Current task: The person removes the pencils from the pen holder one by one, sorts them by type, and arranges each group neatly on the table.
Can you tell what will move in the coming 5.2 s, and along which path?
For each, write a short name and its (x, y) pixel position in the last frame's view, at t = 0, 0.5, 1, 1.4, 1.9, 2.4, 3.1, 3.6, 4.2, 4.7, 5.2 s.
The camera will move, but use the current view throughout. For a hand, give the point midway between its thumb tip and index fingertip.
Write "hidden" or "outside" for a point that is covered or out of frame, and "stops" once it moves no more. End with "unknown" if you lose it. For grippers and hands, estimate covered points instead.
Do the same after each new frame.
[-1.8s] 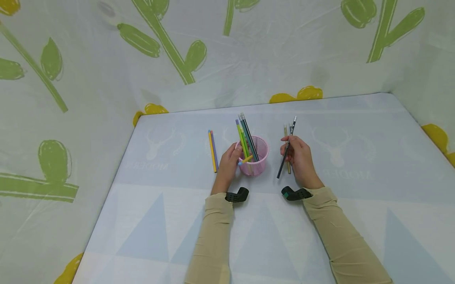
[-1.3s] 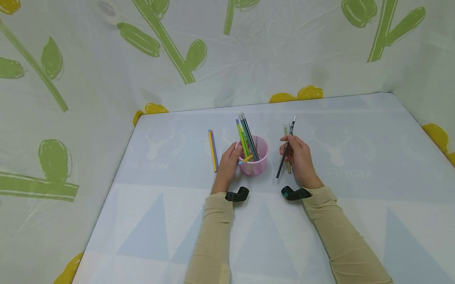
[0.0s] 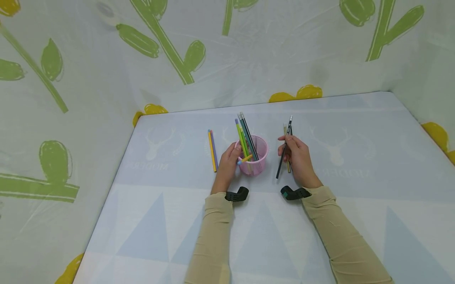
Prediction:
black pencil with silver tip: (284, 148) (284, 147) (284, 147) (288, 144) (291, 143) (290, 142) (305, 144) (301, 145) (293, 145) stops
right hand: (283, 138) (283, 138) (283, 137) (287, 134) (290, 132) (288, 132) (304, 131) (303, 135) (299, 135) (292, 132) (272, 135)

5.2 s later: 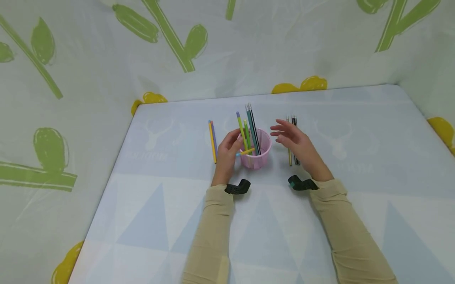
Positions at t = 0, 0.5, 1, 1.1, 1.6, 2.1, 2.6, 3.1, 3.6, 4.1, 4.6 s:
lime green pencil with purple cap: (243, 133) (243, 133) (241, 136) (241, 135) (236, 132) (217, 129) (199, 129) (198, 135) (203, 135) (209, 139) (209, 142)
left hand: (241, 133) (241, 133) (242, 134) (241, 134) (235, 131) (213, 125) (193, 124) (193, 128) (204, 135) (210, 141) (211, 139)
right hand: (276, 128) (259, 140) (257, 143) stops

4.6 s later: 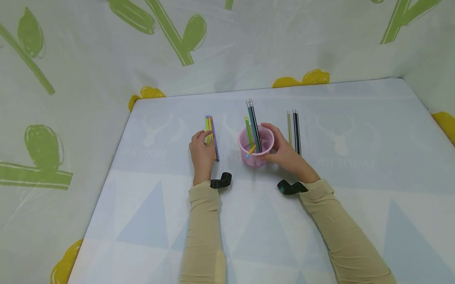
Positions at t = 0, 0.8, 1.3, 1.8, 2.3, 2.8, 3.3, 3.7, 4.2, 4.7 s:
left hand: (211, 136) (219, 129) (228, 128) (241, 130) (247, 132) stops

